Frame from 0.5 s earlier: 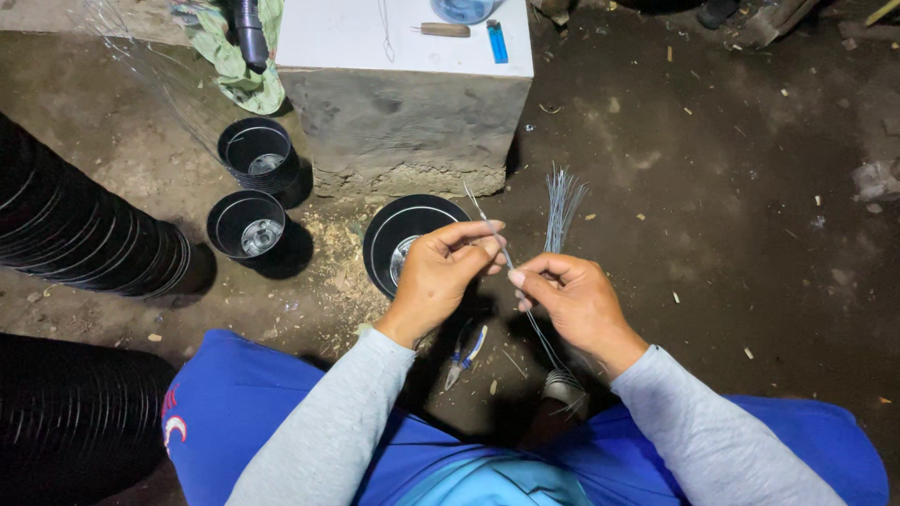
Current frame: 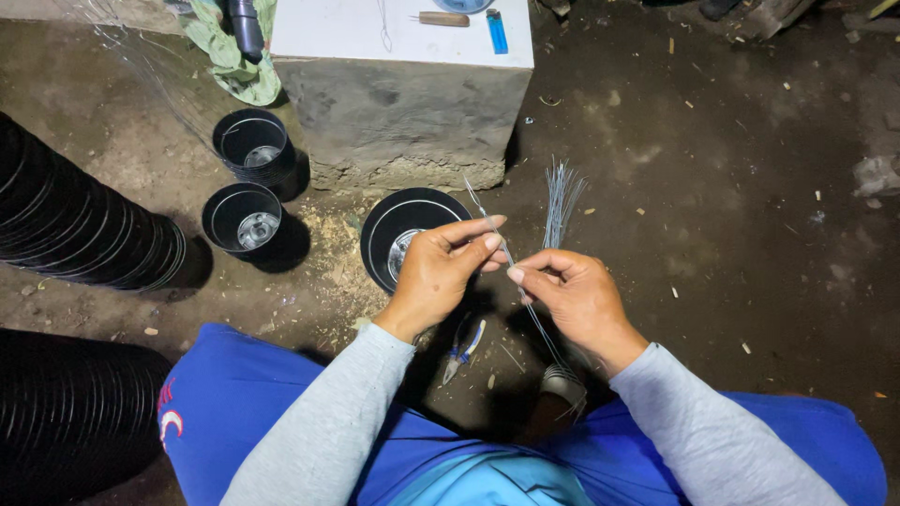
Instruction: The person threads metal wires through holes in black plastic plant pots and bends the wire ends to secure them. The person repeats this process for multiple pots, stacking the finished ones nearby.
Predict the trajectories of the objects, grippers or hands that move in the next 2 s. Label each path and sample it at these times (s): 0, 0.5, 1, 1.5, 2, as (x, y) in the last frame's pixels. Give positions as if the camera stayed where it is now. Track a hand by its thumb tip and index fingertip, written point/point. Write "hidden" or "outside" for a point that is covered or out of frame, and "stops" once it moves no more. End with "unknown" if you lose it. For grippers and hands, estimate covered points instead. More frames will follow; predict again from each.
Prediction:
thin metal wires: (513, 268) (509, 267) (507, 267) (503, 260) (484, 255)
left hand: (493, 239)/(502, 222) (490, 241)/(499, 225) (487, 244)/(496, 230) (487, 233)/(497, 222) (452, 206)/(465, 188)
right hand: (516, 274)/(513, 276) (514, 275)/(515, 277) (515, 273)/(518, 277) (515, 276)/(514, 269) (518, 298)/(510, 298)

